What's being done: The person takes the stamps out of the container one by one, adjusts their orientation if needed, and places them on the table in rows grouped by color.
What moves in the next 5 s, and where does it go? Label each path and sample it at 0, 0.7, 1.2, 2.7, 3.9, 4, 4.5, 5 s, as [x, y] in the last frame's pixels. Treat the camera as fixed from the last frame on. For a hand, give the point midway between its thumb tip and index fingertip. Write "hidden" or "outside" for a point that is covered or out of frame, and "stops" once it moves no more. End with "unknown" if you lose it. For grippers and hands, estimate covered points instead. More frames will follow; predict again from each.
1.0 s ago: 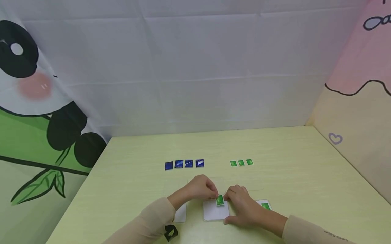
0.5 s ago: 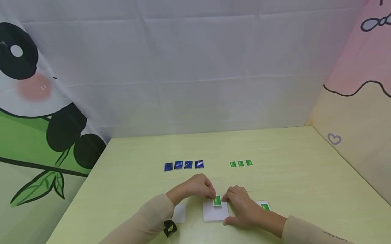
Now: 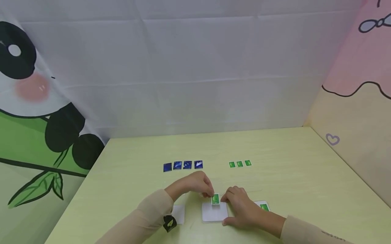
green stamp with white border: [216, 199] [215, 192] [216, 190] [217, 181] [218, 176] [218, 176] [219, 174] [219, 171]
left hand: [208, 194] [208, 188] [208, 185] [209, 177] [210, 172] [210, 172] [211, 169] [211, 166]

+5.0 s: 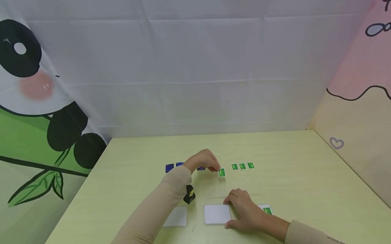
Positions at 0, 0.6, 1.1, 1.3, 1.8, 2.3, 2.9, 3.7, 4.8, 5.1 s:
green stamp with white border: [222, 173] [224, 170] [225, 167] stops

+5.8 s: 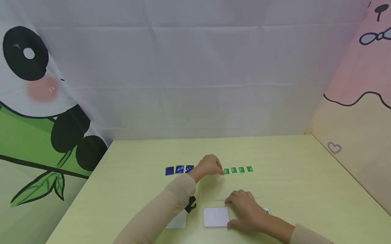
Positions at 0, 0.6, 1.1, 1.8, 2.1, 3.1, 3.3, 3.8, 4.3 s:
left hand: [217, 172] [218, 180] [221, 185] [223, 190] [225, 193] [233, 198] [233, 201] [235, 204] [238, 206]
right hand: [220, 213] [227, 212] [234, 207] [241, 208] [244, 209] [250, 210] [251, 210] [253, 212] [256, 214]

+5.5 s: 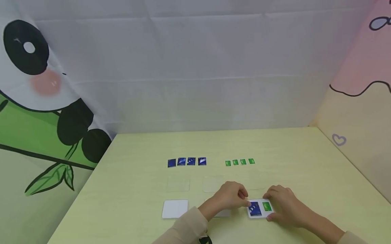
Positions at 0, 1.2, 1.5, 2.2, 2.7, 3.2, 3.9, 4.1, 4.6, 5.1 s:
dark blue stamp: [255, 209] [254, 208] [255, 208] [254, 208] [255, 208] [254, 206] [253, 204] [252, 203] [252, 204] [248, 205]
left hand: [243, 201] [245, 203] [245, 203] [246, 207] [247, 209] [247, 207] [245, 204] [244, 203] [243, 201] [240, 200]

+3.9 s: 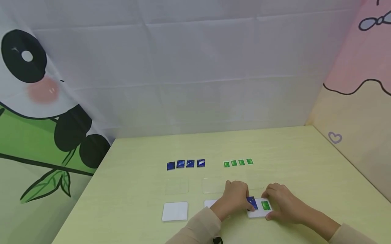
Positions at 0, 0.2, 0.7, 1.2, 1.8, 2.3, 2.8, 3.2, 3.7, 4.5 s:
dark blue stamp: [252, 203] [251, 202] [251, 204] [247, 205] [241, 201] [236, 199] [229, 199] [226, 198] [222, 196] [216, 194]
left hand: [244, 204] [243, 203] [242, 201] [239, 200] [232, 198] [227, 196] [221, 194] [218, 193] [213, 192] [207, 189]

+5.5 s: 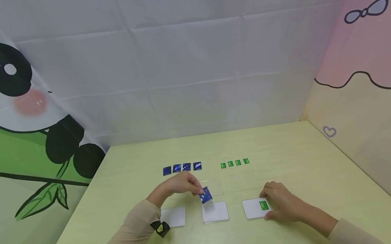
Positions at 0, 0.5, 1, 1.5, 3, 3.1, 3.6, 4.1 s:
dark blue stamp: [205, 195] [202, 197] [197, 196] [191, 193] [175, 190] [173, 190] [168, 190] [165, 189]
left hand: [198, 191] [193, 192] [189, 192] [183, 189] [167, 187] [166, 187] [161, 187] [158, 186]

